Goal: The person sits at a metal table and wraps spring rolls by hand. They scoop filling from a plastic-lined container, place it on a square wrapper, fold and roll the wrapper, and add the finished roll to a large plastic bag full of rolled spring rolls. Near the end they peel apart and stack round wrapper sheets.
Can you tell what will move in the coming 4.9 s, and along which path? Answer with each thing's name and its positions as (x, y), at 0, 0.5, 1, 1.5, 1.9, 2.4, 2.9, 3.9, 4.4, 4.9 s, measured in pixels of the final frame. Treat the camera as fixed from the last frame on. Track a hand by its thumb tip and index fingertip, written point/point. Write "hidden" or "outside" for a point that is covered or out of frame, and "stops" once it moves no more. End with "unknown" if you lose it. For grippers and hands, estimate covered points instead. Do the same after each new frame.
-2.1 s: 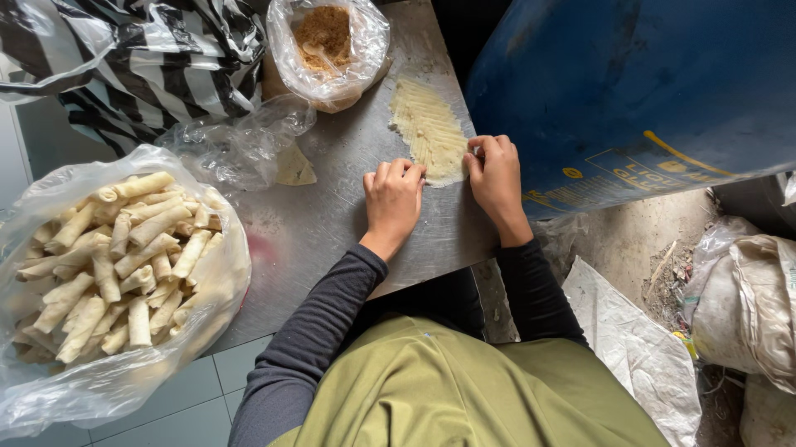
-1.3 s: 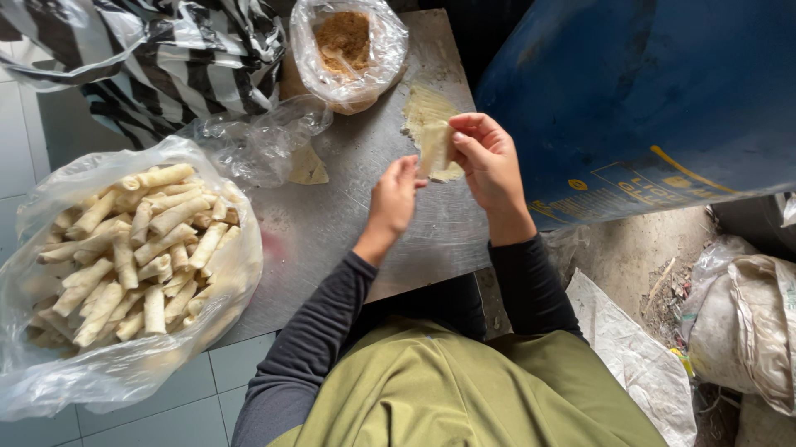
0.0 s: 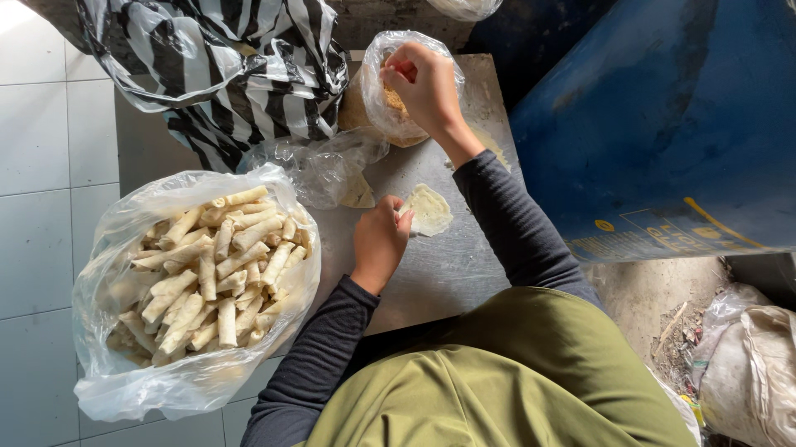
pale spring roll wrapper: (427, 210) (426, 210) (424, 211) (421, 211) (422, 211) (424, 211) (420, 204) (415, 199) stops
clear plastic spoon: (393, 77) (404, 80) (449, 119) (442, 219) (479, 155) (400, 90) stops
left hand: (412, 213)/(400, 205) (410, 210)/(398, 205) (402, 208)/(399, 209) (402, 208)/(397, 210) (403, 211)/(393, 212) (406, 206)/(403, 202) (420, 214)/(418, 205) (410, 208)/(412, 202) stops
right hand: (384, 71)/(390, 67) (419, 76)/(414, 71) (493, 121)/(489, 114) (475, 230)/(470, 224) (507, 171)/(510, 168) (441, 214)/(454, 205) (429, 225)/(432, 209) (424, 209)/(429, 200) (420, 209)/(429, 204) (425, 201)/(429, 198)

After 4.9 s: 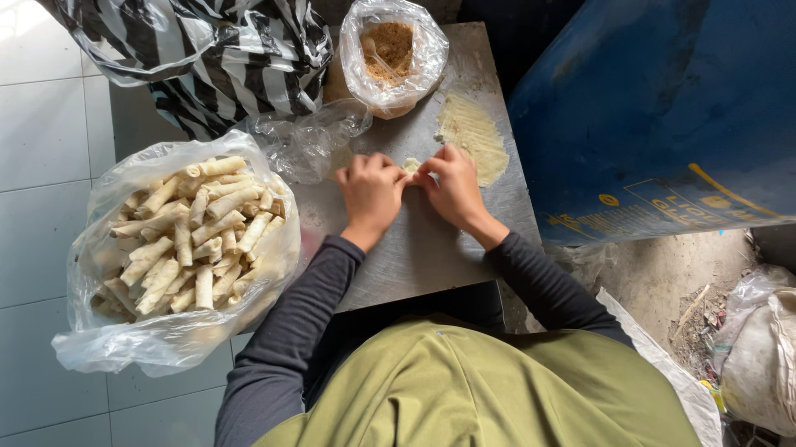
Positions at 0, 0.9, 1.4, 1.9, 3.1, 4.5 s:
pale spring roll wrapper: (412, 173) (412, 172) (411, 178) (398, 153) (232, 258) (232, 258)
pale spring roll wrapper: hidden hidden hidden hidden (472, 161) (422, 176)
left hand: (406, 176)/(401, 177) (405, 178)/(403, 174) (399, 172)/(389, 165) (389, 227)/(394, 205) (451, 179)/(449, 177) (402, 184)/(395, 177)
right hand: (418, 177)/(422, 174) (422, 177)/(423, 171) (418, 170)/(422, 159) (395, 159)/(393, 148) (463, 183)/(470, 178) (433, 108)/(439, 94)

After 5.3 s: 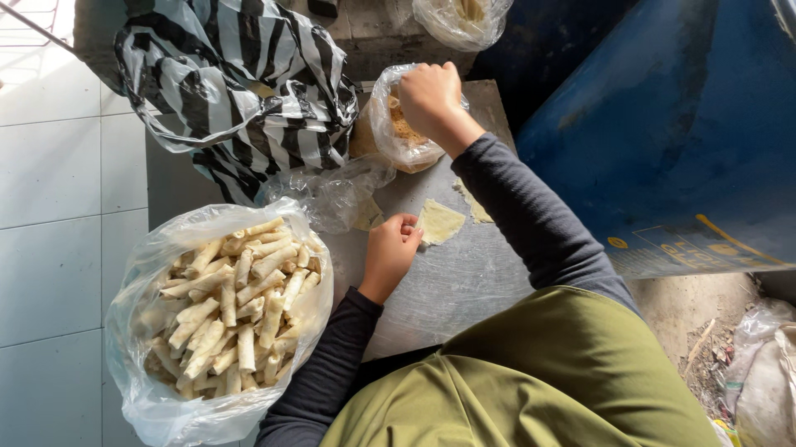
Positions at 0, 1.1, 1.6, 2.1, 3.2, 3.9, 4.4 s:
clear plastic spoon: hidden (419, 111) (443, 124) (455, 223) (412, 119) stops
left hand: (421, 228)/(416, 220) (419, 229)/(414, 221) (422, 230)/(412, 221) (416, 233)/(409, 222) (433, 231)/(429, 229) (433, 234)/(429, 231) (435, 239)/(432, 230)
right hand: (416, 97)/(414, 95) (435, 104)/(433, 99) (476, 122)/(467, 124) (480, 228)/(472, 220) (464, 210)/(469, 197) (457, 220)/(462, 219) (451, 235)/(447, 219)

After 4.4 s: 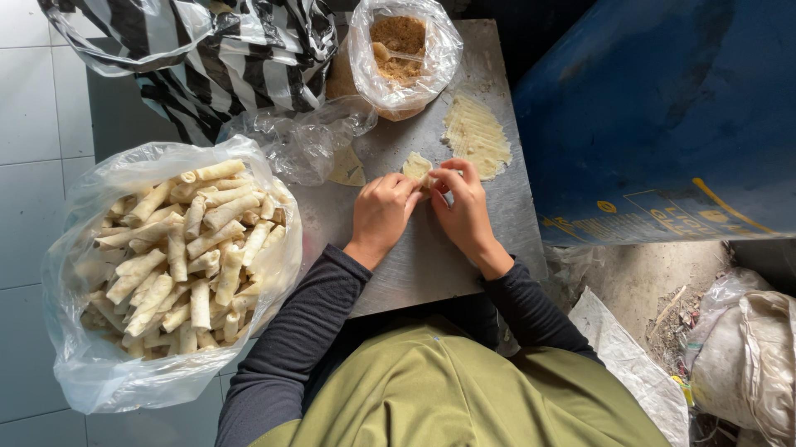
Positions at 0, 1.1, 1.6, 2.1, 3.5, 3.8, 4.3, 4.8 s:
pale spring roll wrapper: (420, 174) (416, 166) (415, 162) (416, 164) (243, 171) stops
pale spring roll wrapper: hidden hidden hidden hidden hidden (484, 164) (469, 159) (466, 162)
left hand: (419, 196)/(416, 185) (410, 168)/(400, 170) (410, 167)/(401, 163) (409, 162)/(402, 163) (436, 180)/(436, 165) (464, 180)/(461, 168) (455, 176)/(452, 170) (457, 177)/(456, 160)
right hand: (436, 191)/(433, 174) (418, 172)/(424, 166) (423, 161)/(425, 159) (421, 159)/(425, 155) (475, 102)/(478, 98) (484, 177)/(489, 160) (471, 164)/(474, 158) (473, 159)/(477, 157)

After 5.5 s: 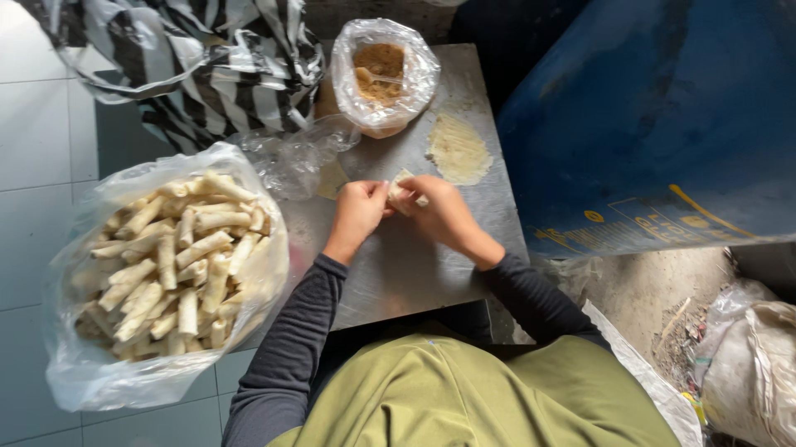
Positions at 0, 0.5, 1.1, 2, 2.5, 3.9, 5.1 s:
clear plastic spoon: (379, 79) (380, 74) (388, 72) (399, 69) (429, 155) (377, 93) (377, 93)
left hand: (387, 181)/(394, 189) (398, 192)/(393, 197) (397, 191)/(396, 197) (394, 197)/(388, 197) (392, 195)/(386, 192) (401, 195)/(399, 191) (401, 213)/(400, 204)
right hand: (400, 198)/(402, 186) (396, 82)/(406, 71) (397, 77)/(398, 73) (425, 68)/(420, 64) (460, 157)/(451, 153) (431, 121)/(439, 106) (413, 210)/(408, 196)

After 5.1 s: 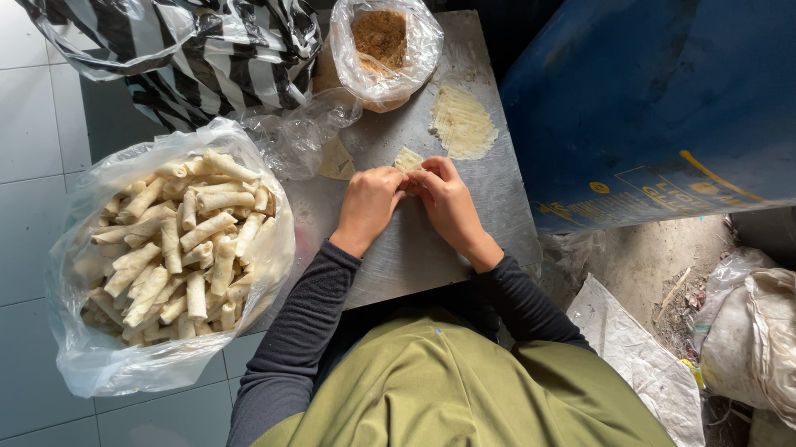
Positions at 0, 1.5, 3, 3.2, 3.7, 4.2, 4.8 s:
pale spring roll wrapper: (408, 166) (407, 161) (408, 141) (383, 133) hidden hidden hidden
large plastic bag of spring rolls: (173, 255) (173, 255) (173, 255) (173, 255) (200, 219) (194, 227) (175, 241)
left hand: (405, 191)/(404, 182) (402, 161)/(401, 159) (397, 139)/(393, 134) (346, 273)/(349, 252) (141, 55)/(156, 64) (30, 94)/(32, 99) (431, 169)/(440, 157)
right hand: (418, 187)/(412, 173) (410, 161)/(416, 157) (407, 138)/(407, 126) (385, 139)/(379, 126) (221, 134)/(226, 101) (222, 120)/(210, 120) (456, 153)/(457, 148)

